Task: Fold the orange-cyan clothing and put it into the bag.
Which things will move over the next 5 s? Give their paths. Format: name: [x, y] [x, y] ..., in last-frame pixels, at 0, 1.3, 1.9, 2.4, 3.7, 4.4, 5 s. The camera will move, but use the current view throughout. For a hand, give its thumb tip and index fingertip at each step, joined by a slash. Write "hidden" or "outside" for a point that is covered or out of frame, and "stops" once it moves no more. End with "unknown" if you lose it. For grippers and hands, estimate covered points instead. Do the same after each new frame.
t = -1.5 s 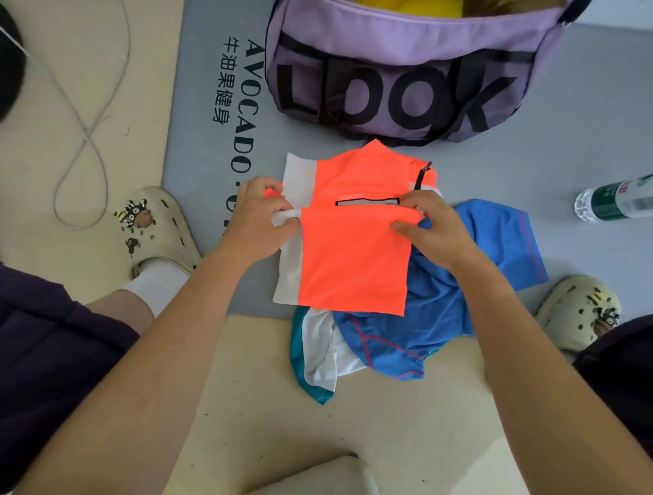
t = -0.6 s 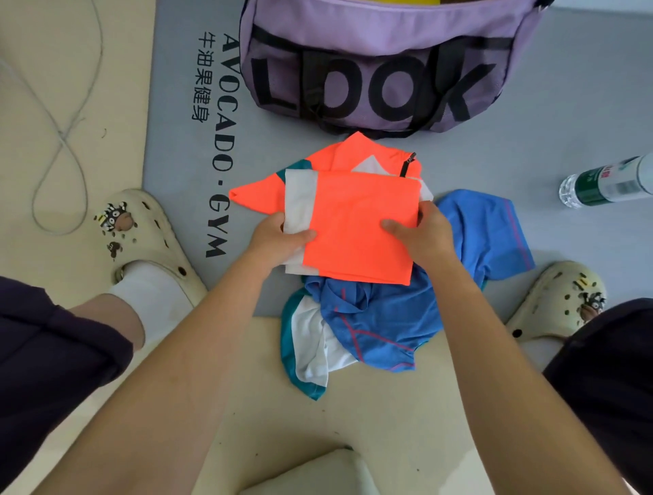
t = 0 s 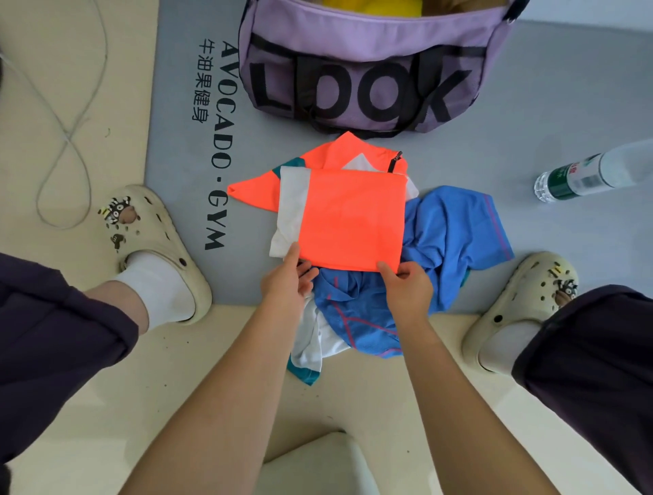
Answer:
orange garment with white band: [341, 219] [342, 220] [341, 218] [343, 218] [397, 15] outside outside
left hand: [301, 243]/[307, 258] [313, 252]/[306, 259] [308, 260]/[300, 253] [306, 218]/[295, 227] [337, 26]/[337, 16] outside [340, 10]/outside
right hand: [381, 260]/[392, 275] [375, 245]/[378, 251] [384, 238]/[390, 242] [377, 210]/[400, 227] [454, 34]/[450, 41] outside/[423, 2] [466, 18]/outside

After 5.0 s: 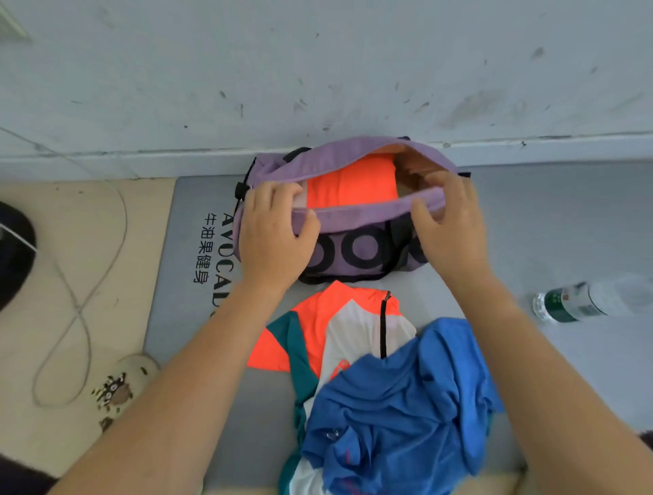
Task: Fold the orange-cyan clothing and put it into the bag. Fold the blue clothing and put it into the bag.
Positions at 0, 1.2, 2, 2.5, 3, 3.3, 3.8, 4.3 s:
blue T-shirt with pink seams: [400, 408] [478, 352] [391, 422] [380, 391] [422, 382] outside outside outside

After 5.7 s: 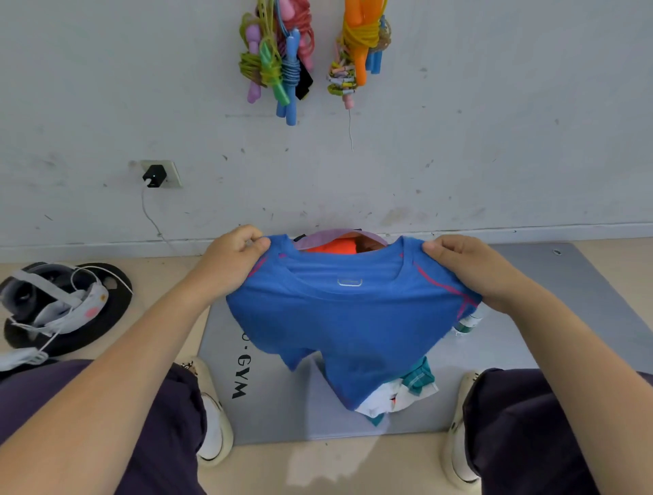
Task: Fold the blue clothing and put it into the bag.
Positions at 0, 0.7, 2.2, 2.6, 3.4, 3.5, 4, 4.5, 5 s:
blue T-shirt with pink seams: [350, 311] [339, 309] [349, 318] [355, 369] [348, 416] [348, 404] [347, 417] stops
left hand: [268, 237]/[264, 256] [273, 224]/[267, 241] [288, 246]/[294, 235] [312, 303]/[311, 295] [305, 345]/[302, 347] [300, 332]/[299, 329] [284, 380]/[279, 387] [289, 395]/[284, 401] [286, 381]/[286, 381]
right hand: [420, 243]/[438, 266] [399, 268]/[429, 278] [433, 237]/[418, 247] [391, 288]/[391, 291] [388, 342]/[391, 342] [389, 334]/[391, 330] [386, 362]/[396, 364] [393, 382]/[401, 402] [402, 384]/[402, 389]

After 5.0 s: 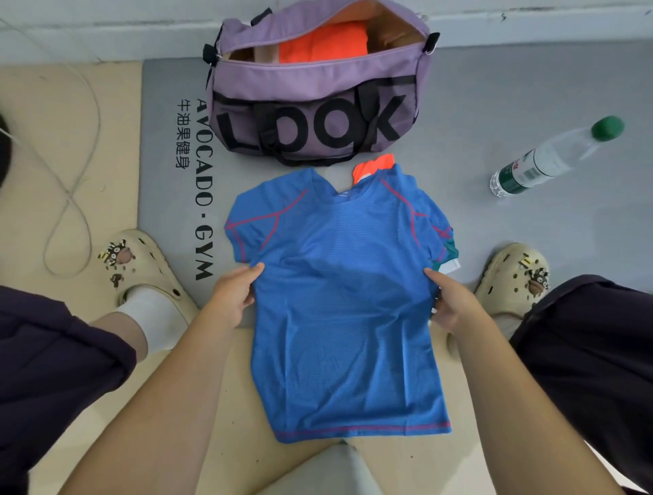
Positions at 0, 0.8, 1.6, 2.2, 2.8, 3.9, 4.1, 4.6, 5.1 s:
blue T-shirt with pink seams: [345, 304] [340, 280] [336, 272] [332, 75] [316, 253] [250, 232] [247, 236] [267, 232] [304, 238]
teal, white and orange zip top: [372, 168] [372, 168] [372, 168] [372, 168] [372, 168] [348, 228] [343, 229] [402, 215] [446, 142]
left hand: [263, 265]/[264, 265] [236, 263]/[236, 247] [215, 214]/[216, 217] [37, 23]/[42, 64] [223, 297]/[227, 299] [313, 217]/[309, 217] [303, 220]/[303, 226] [318, 218]/[317, 221] [400, 250]/[408, 226]
right hand: [420, 270]/[418, 271] [427, 252]/[426, 240] [443, 210]/[439, 214] outside/[569, 55] [401, 291]/[404, 290] [347, 223]/[350, 226] [335, 231]/[367, 211] [423, 193]/[428, 193] [409, 206]/[420, 210]

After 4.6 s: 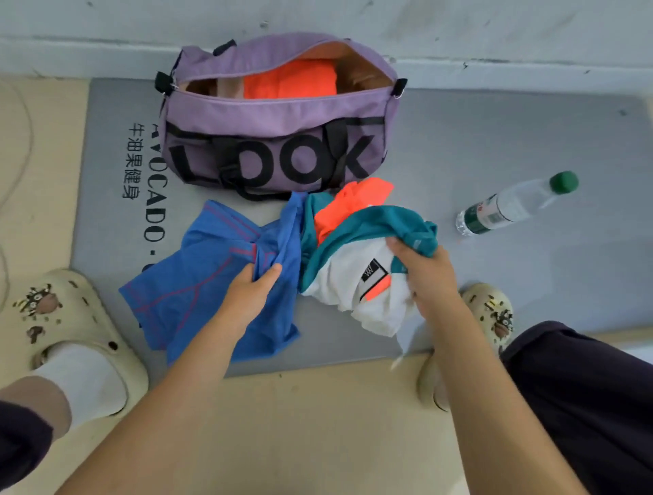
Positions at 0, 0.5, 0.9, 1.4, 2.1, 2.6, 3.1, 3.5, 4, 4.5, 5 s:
blue T-shirt with pink seams: [219, 276] [261, 284] [269, 290] [283, 294] [288, 333] [285, 338] [284, 335] [281, 326] [278, 317] [277, 309] [281, 305]
teal, white and orange zip top: [367, 255] [411, 180] stops
left hand: [278, 260]/[277, 262] [365, 298]/[373, 271] [282, 297]/[277, 273] [270, 303]/[255, 265] [259, 284]/[248, 255] [233, 270]/[215, 270] [217, 274]/[195, 273] [186, 239]/[180, 235] [180, 234]/[177, 238] [241, 278]/[232, 249] [222, 282]/[209, 277]
right hand: [388, 239]/[393, 239] [374, 249]/[385, 251] [369, 297]/[375, 314] [315, 292]/[328, 258] [315, 279]/[337, 255] [337, 254]/[346, 258] [332, 258]/[354, 271] [352, 233]/[360, 242] [360, 220]/[364, 222] [306, 266]/[312, 238] [337, 280]/[350, 272]

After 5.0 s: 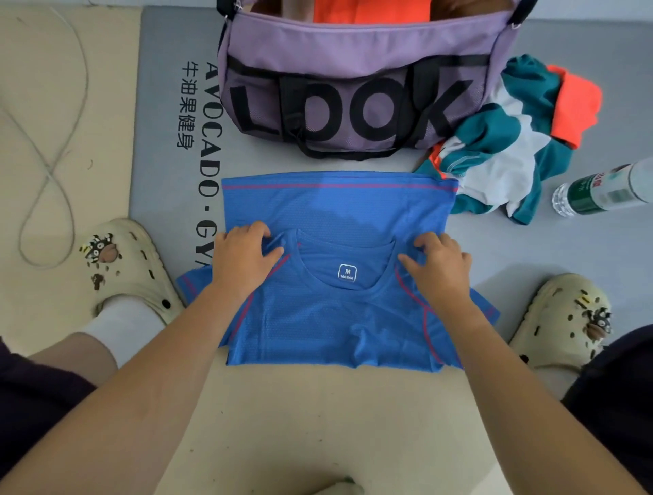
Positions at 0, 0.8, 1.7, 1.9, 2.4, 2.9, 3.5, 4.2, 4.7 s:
blue T-shirt with pink seams: [340, 276] [336, 259] [338, 259] [339, 259] [338, 259] [340, 265] stops
left hand: [279, 245]/[265, 238] [251, 196]/[245, 205] [273, 306]/[270, 328] [269, 332]/[276, 354] [260, 328]/[259, 344] [278, 285]/[260, 278] [337, 258]/[317, 227] [346, 258]/[319, 225] [245, 326]/[234, 333]
right hand: [404, 254]/[419, 247] [423, 200]/[429, 200] [440, 304]/[444, 314] [435, 324]/[437, 336] [442, 329]/[454, 334] [447, 286]/[470, 286] [445, 241]/[473, 242] [497, 243]/[508, 251] [444, 330]/[449, 342]

